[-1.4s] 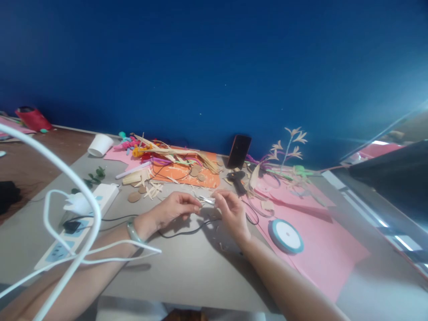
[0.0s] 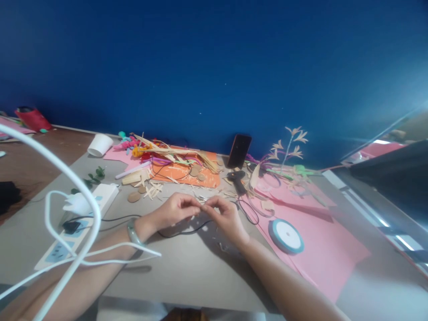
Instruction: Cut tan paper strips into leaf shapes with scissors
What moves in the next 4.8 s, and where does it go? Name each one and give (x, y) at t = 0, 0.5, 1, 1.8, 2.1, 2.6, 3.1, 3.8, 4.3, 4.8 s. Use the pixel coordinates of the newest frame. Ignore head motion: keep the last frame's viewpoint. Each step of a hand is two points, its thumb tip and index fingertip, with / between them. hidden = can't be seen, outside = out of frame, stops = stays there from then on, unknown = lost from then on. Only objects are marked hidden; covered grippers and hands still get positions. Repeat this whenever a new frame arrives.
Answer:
left hand: (201, 211)/(201, 211) (201, 211)/(198, 213) (202, 208)/(202, 208) (200, 207)/(197, 210) (201, 207)/(197, 211) (201, 208)/(197, 212) (203, 213)/(201, 211) (197, 204)/(196, 203) (203, 210)/(199, 210) (201, 204)/(197, 205)
right hand: (203, 205)/(206, 209) (203, 205)/(206, 212) (203, 206)/(205, 214) (202, 208)/(203, 212) (206, 210)/(204, 212) (206, 211)/(204, 212) (207, 209)/(206, 212) (215, 200)/(215, 204) (204, 207)/(206, 212) (209, 202)/(211, 205)

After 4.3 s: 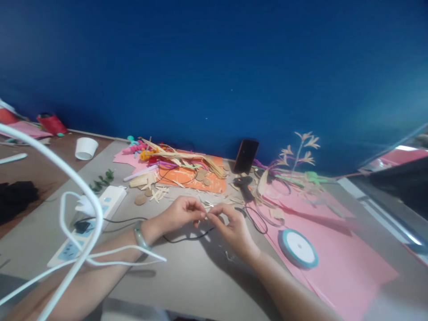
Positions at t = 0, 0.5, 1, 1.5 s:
thin tan paper strip: (207, 214) (208, 207) (208, 206) (207, 211)
left hand: (208, 216)/(204, 215) (206, 209)/(203, 211) (202, 201)/(197, 208) (207, 213)/(204, 217)
right hand: (209, 213)/(211, 218) (215, 208)/(217, 211) (220, 202)/(222, 206) (210, 212)/(211, 214)

